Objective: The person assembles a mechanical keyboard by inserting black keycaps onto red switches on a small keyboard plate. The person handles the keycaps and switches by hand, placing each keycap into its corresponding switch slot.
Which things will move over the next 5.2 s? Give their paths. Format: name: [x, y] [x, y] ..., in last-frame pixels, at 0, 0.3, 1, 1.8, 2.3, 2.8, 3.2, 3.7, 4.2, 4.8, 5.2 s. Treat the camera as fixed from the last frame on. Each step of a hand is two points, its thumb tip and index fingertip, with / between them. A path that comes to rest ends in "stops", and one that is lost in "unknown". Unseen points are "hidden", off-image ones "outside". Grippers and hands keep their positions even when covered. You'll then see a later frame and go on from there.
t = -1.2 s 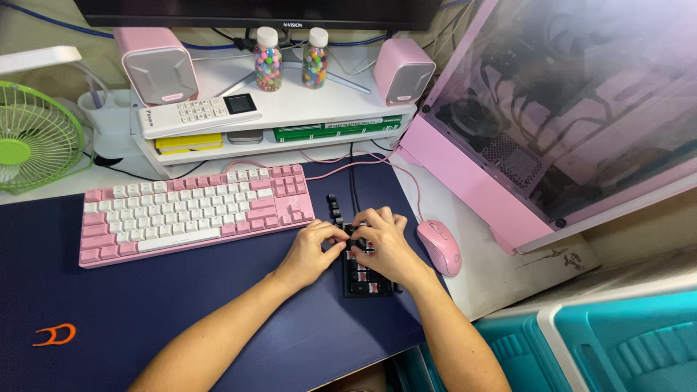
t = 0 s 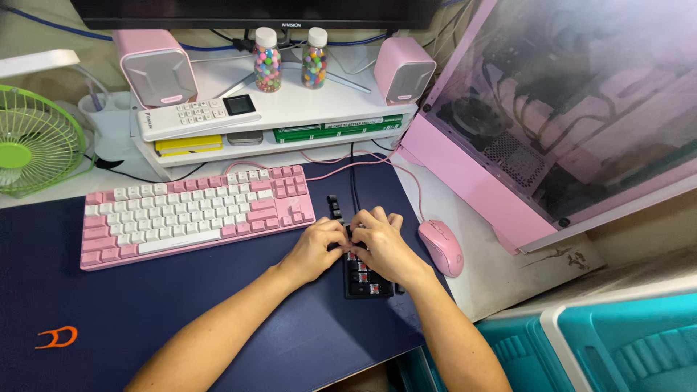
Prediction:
left hand: [346, 249]/[348, 248] [347, 251]/[347, 248] [348, 253]/[346, 249] [350, 258]/[354, 247] [349, 256]/[352, 245] [351, 249]/[353, 240] [352, 252]/[354, 245] [352, 253]/[354, 246] [352, 251]/[353, 246] [351, 251]/[350, 248] [328, 230]/[333, 226]
right hand: [355, 254]/[355, 248] [356, 256]/[357, 249] [359, 255]/[356, 246] [370, 245]/[366, 238] [376, 244]/[373, 235] [382, 239]/[381, 233] [381, 241]/[379, 235] [379, 246]/[376, 238] [363, 256]/[361, 247] [368, 255]/[359, 247] [377, 246]/[369, 238]

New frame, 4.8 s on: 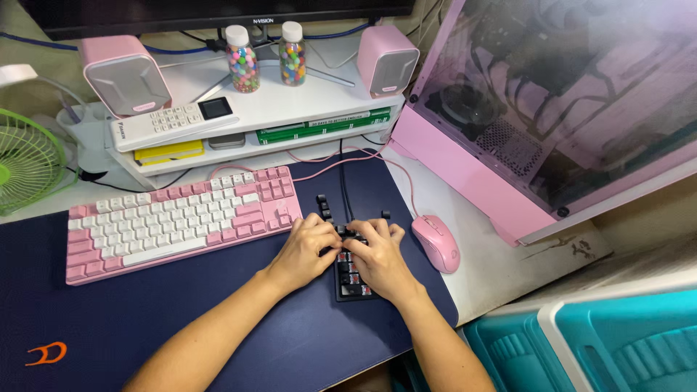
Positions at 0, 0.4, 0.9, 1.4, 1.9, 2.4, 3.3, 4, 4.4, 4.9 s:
black keycap: hidden [325, 228] [325, 230] [324, 231] [333, 244] [336, 247] [336, 250] [338, 248] [360, 265] [367, 282]
left hand: [339, 251]/[338, 248] [314, 231]/[318, 227] [327, 242]/[329, 225] [323, 241]/[324, 227] [324, 242]/[335, 232] [330, 247]/[335, 239] [330, 247]/[339, 242] [331, 254]/[334, 244] [357, 269]/[355, 264] [359, 290]/[367, 276]
right hand: [357, 254]/[346, 246] [364, 244]/[355, 237] [358, 236]/[352, 231] [355, 241]/[348, 228] [337, 254]/[339, 240] [335, 259]/[340, 241] [332, 260]/[341, 255] [334, 264]/[339, 260] [362, 280]/[361, 261] [369, 294]/[373, 278]

